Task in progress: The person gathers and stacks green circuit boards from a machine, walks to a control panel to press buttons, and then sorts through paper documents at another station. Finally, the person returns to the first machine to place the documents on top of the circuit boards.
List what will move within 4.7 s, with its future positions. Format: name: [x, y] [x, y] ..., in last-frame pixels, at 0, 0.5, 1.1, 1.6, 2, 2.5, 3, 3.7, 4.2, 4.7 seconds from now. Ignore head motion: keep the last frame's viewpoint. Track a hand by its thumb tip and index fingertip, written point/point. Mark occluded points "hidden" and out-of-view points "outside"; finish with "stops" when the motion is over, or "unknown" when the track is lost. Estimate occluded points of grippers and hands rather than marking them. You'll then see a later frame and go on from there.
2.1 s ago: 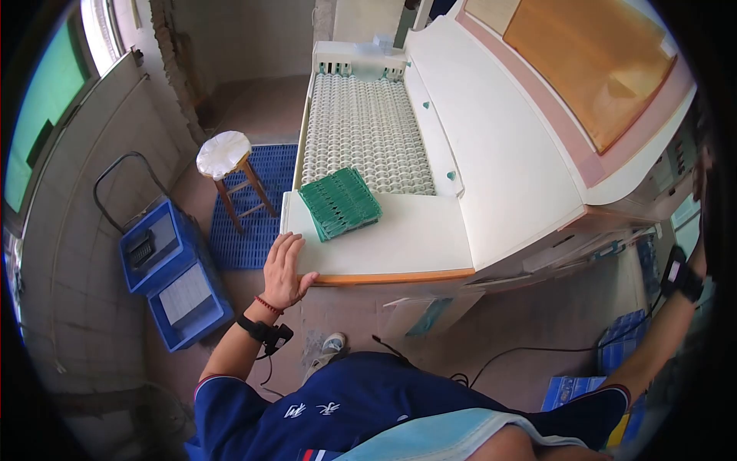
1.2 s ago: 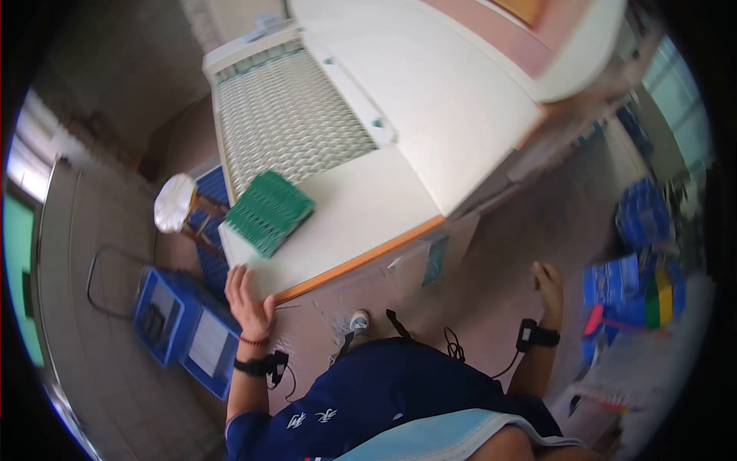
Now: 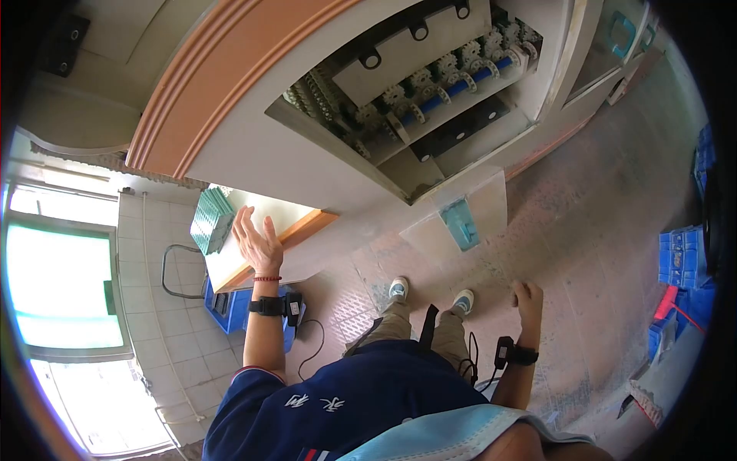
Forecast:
right hand: [516, 282]/[515, 289] [487, 253]/[488, 260] [488, 256]/[488, 262] [482, 259]/[483, 266] [482, 261]/[483, 269] [481, 264]/[482, 272] [481, 267]/[483, 275] [484, 269]/[486, 277] stops

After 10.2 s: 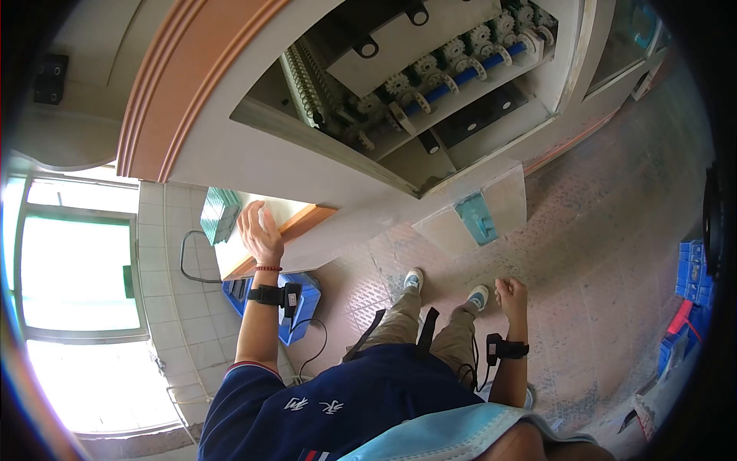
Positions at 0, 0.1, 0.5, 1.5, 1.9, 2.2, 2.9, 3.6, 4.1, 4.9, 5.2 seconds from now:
right hand: [498, 280]/[498, 288] [498, 280]/[498, 288] [498, 281]/[498, 287] [499, 282]/[499, 289] [498, 282]/[498, 289] [498, 282]/[498, 289] [496, 279]/[497, 285] [312, 259]/[321, 261] [262, 224]/[270, 229] [379, 265]/[387, 266] [467, 282]/[473, 284]

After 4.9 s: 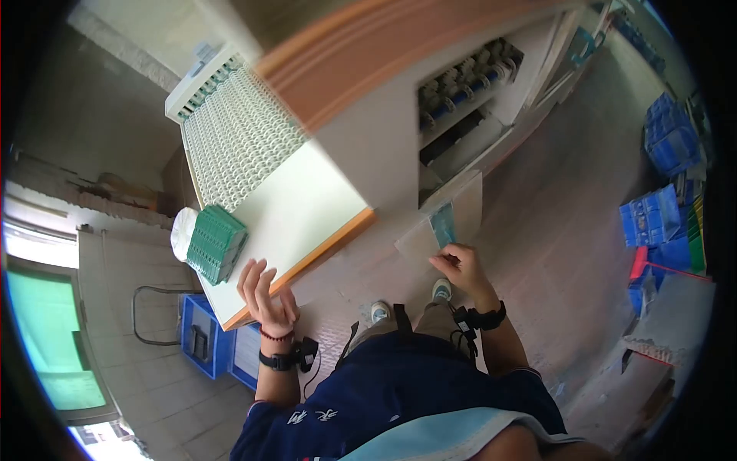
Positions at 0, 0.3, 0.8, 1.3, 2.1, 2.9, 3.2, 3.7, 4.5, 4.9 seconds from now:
left hand: [281, 282]/[272, 270] [309, 222]/[298, 211] [303, 220]/[289, 207] [304, 222]/[290, 208] [312, 226]/[305, 214] [618, 138]/[625, 134] [629, 97]/[633, 96] [656, 66]/[658, 64] [636, 19]/[637, 16] [625, 7]/[625, 3]
right hand: [433, 260]/[440, 260] [494, 261]/[497, 262] [503, 261]/[506, 265] [505, 260]/[509, 264] [533, 266]/[536, 270] [658, 209]/[657, 215] [669, 166]/[668, 170] [680, 137]/[680, 140] unknown

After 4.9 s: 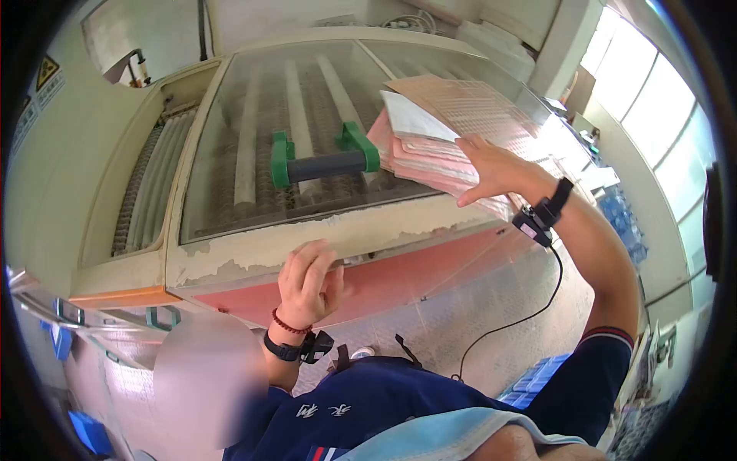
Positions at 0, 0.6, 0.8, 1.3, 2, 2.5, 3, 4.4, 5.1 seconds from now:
stack of pink and white documents: [435, 153] [434, 156] [434, 155] [421, 127] [479, 100] [523, 104] [587, 125] [654, 277] [635, 283]
single pink sheet: hidden hidden hidden [435, 163] [435, 163] [435, 163] [439, 166] [522, 60] [475, 127]
single white printed sheet: hidden hidden hidden hidden hidden [429, 61] [466, 110] stops
left hand: [333, 266]/[332, 254] [335, 257]/[324, 242] [336, 259]/[326, 246] [339, 261]/[327, 246] [342, 258]/[331, 243] [385, 268]/[381, 252] [469, 240]/[475, 189] [533, 75]/[529, 74] [505, 166]/[492, 155]
right hand: [464, 201]/[462, 139] [444, 186]/[420, 133] [445, 179]/[418, 135] [448, 148]/[442, 143] [505, 85]/[501, 77] [566, 88]/[570, 74] [636, 110]/[635, 97] [675, 310]/[677, 309] [655, 307]/[657, 307]

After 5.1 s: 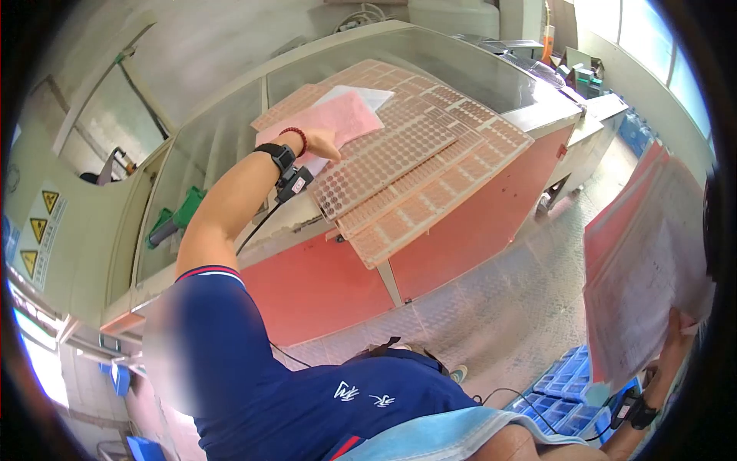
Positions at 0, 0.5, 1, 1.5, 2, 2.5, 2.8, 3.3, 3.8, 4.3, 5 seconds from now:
stack of pink and white documents: [643, 263] [657, 261] [653, 267] [666, 266] [675, 276] [681, 255] [672, 264] [672, 231] [662, 174] [657, 137] [616, 90]
single pink sheet: [328, 124] [306, 129] [290, 128] [265, 68] [454, 138] [584, 204] [615, 237] [643, 208] [634, 160] [637, 127] [599, 89]
single white printed sheet: [351, 101] [351, 101] [330, 104] [316, 31] [528, 139] [597, 212] [626, 246] [624, 204] [619, 171] [628, 133] [586, 92]
left hand: [336, 159]/[327, 152] [320, 163]/[308, 157] [291, 153]/[293, 150] [256, 48]/[250, 55] [536, 228]/[522, 245] [589, 223]/[591, 222] [612, 251]/[614, 252] [643, 213]/[647, 216] [640, 166]/[642, 169] [641, 131]/[643, 133] [609, 93]/[610, 93]
right hand: [677, 309]/[684, 303] [684, 305]/[684, 305] [682, 314]/[688, 306] [683, 302]/[683, 302] [687, 305]/[688, 308] [693, 275]/[697, 271] [681, 284]/[686, 280] [686, 236]/[688, 230] [674, 176]/[675, 171] [667, 138]/[666, 134] [627, 84]/[624, 79]

